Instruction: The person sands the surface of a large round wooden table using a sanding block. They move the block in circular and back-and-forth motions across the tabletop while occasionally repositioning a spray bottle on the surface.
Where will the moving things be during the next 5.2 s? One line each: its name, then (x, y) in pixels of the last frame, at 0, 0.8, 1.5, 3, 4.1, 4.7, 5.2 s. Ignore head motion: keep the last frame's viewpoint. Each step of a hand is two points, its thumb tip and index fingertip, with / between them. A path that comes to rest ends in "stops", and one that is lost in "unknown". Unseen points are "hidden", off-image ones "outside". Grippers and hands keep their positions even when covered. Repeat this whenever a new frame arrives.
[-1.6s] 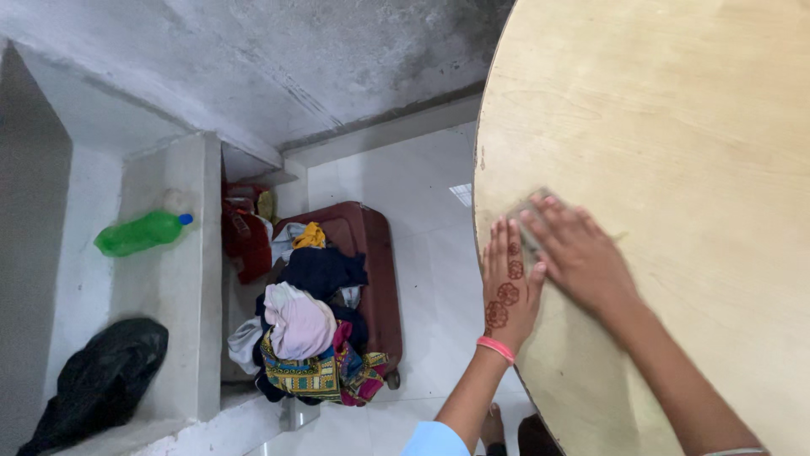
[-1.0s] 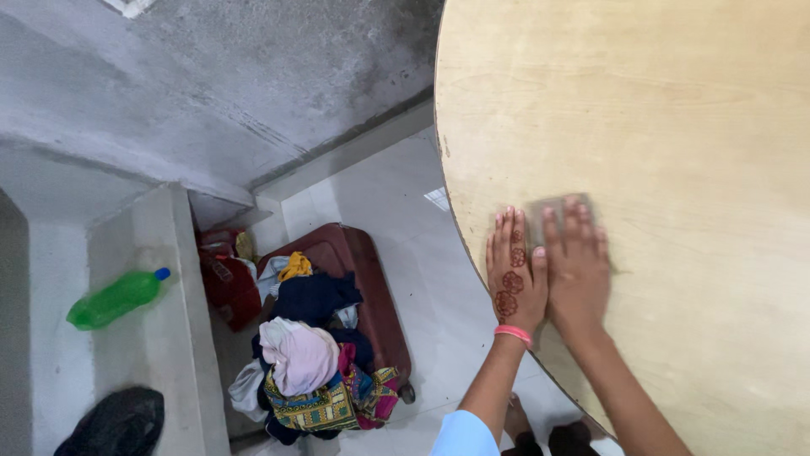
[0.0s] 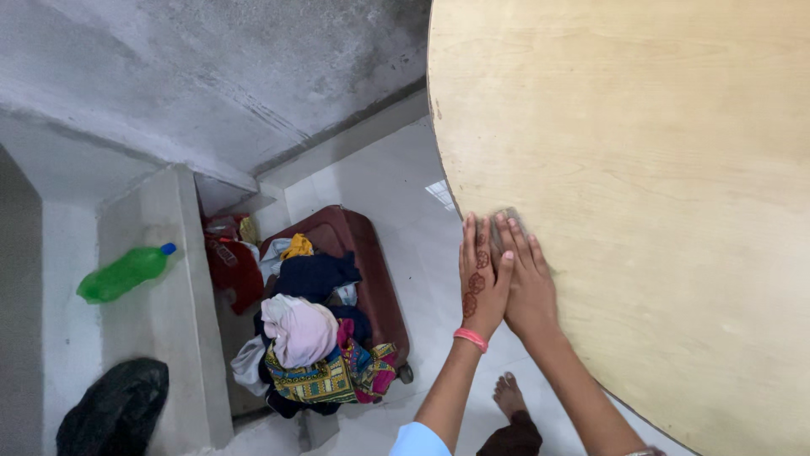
grey sanding block: (504, 234) outside outside (768, 209) (736, 354) outside outside
left hand: (513, 252)/(491, 216) (788, 255)/(771, 203) (778, 268)/(770, 214) (727, 252)/(726, 204) (792, 417)/(756, 355) outside outside
right hand: (496, 270)/(492, 227) outside outside (753, 249)/(760, 197) (725, 396)/(745, 347) outside outside

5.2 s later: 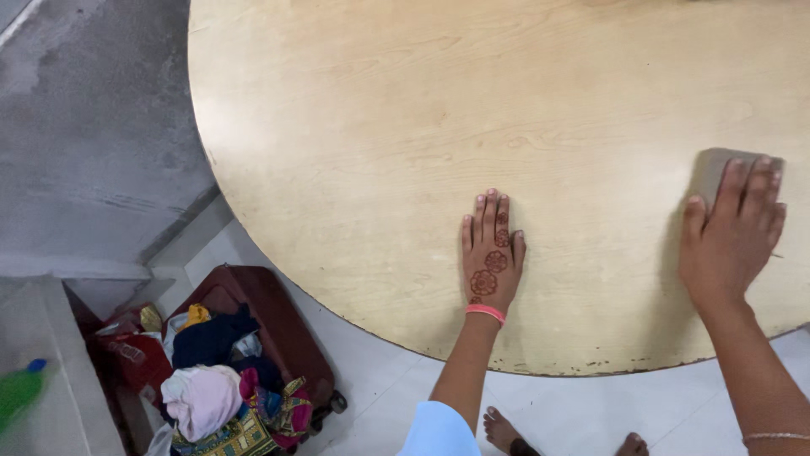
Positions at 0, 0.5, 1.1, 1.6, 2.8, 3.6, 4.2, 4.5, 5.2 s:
grey sanding block: (738, 181) (569, 152) (561, 76) outside outside outside outside outside outside
left hand: (517, 232)/(502, 195) (524, 230)/(511, 192) (538, 203)/(524, 163) (501, 52)/(481, 10) outside outside outside outside outside
right hand: (681, 199)/(726, 162) (569, 176)/(570, 133) (545, 107)/(556, 60) outside outside outside outside outside outside

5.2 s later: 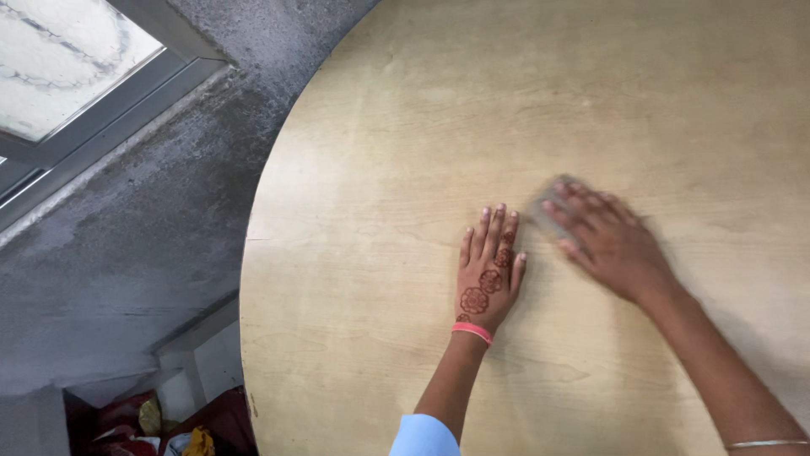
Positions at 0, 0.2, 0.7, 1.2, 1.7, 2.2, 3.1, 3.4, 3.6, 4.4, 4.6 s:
grey sanding block: (559, 208) (725, 197) (513, 250) (640, 323) (679, 369) (772, 436) (562, 453) (684, 445) (644, 429) outside outside
left hand: (515, 247)/(502, 208) (508, 241)/(499, 205) (488, 272)/(481, 237) (606, 434)/(596, 381) (619, 443)/(616, 397) unknown
right hand: (561, 243)/(554, 199) (694, 223)/(723, 183) (501, 282)/(506, 239) (636, 364)/(624, 310) (646, 395)/(671, 357) (717, 453)/(750, 418) outside/(560, 453) outside/(676, 437) (605, 447)/(636, 426) outside/(611, 450) outside

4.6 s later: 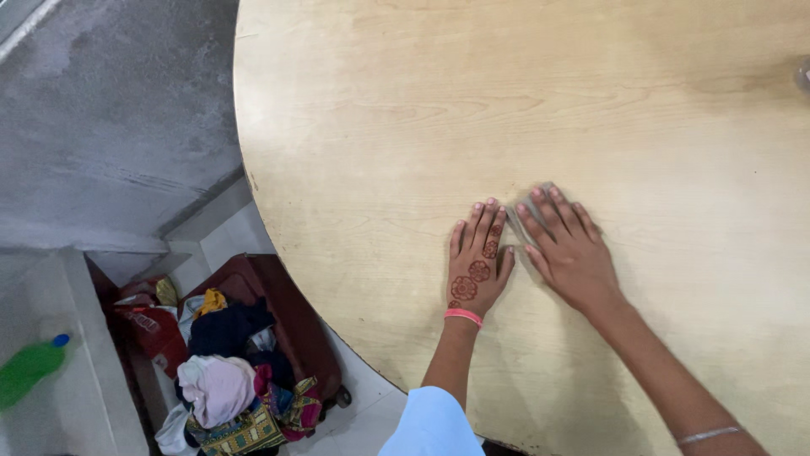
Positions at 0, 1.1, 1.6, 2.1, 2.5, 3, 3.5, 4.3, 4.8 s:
grey sanding block: (540, 214) (809, 220) (615, 256) outside outside outside outside outside outside
left hand: (512, 247)/(503, 205) (513, 243)/(509, 201) (578, 245)/(554, 203) outside outside outside outside outside outside
right hand: (536, 245)/(534, 204) (757, 234)/outside (619, 294)/(602, 250) outside outside outside outside outside outside

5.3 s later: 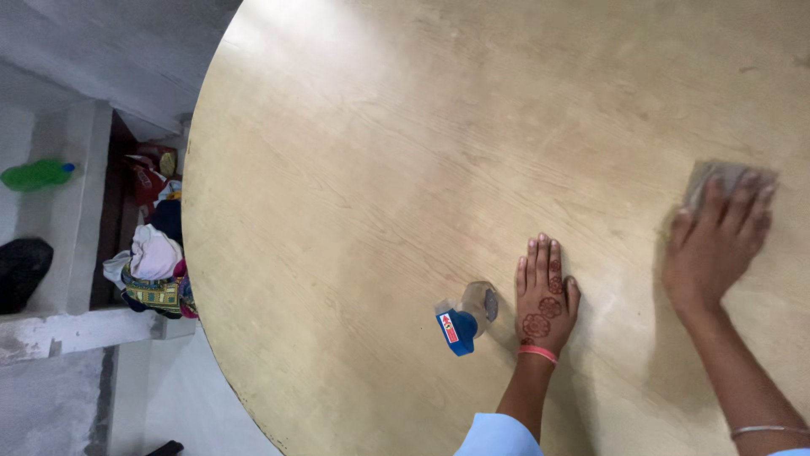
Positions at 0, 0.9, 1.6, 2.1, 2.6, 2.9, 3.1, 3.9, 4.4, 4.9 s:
grey sanding block: (730, 194) (690, 71) outside (510, 62) outside outside outside outside (554, 5) outside
left hand: (570, 280)/(552, 240) (569, 217)/(542, 198) (571, 138)/(538, 116) (565, 114)/(529, 95) (545, 50)/(510, 31) (543, 49)/(509, 31) (545, 46)/(509, 27) (546, 47)/(510, 28) (550, 49)/(515, 28) (553, 53)/(520, 30)
right hand: (670, 212)/(701, 181) (648, 118)/(668, 70) outside (527, 90)/(501, 65) outside (493, 19)/outside outside (558, 5)/outside (569, 34)/(545, 4) (565, 9)/outside

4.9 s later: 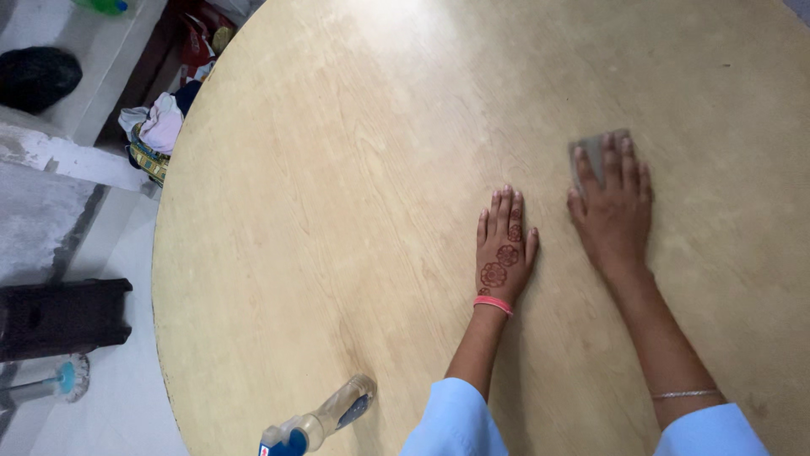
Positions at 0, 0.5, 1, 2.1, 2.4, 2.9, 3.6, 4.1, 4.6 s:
grey sanding block: (601, 158) (784, 215) (713, 97) (518, 121) (474, 211) (456, 269) (460, 281) (466, 314) (553, 389)
left hand: (536, 230)/(518, 191) (643, 274)/(642, 223) (630, 239)/(621, 191) (513, 226)/(499, 189) (446, 297)/(424, 265) (441, 352)/(422, 319) (440, 350)/(422, 317) (441, 352)/(422, 317) (479, 381)/(475, 341)
right hand: (573, 194)/(589, 150) (739, 235)/(789, 202) (668, 126)/(698, 86) (505, 155)/(502, 112) (477, 244)/(462, 207) (453, 303)/(441, 265) (462, 316)/(449, 276) (468, 346)/(463, 308) (514, 404)/(545, 377)

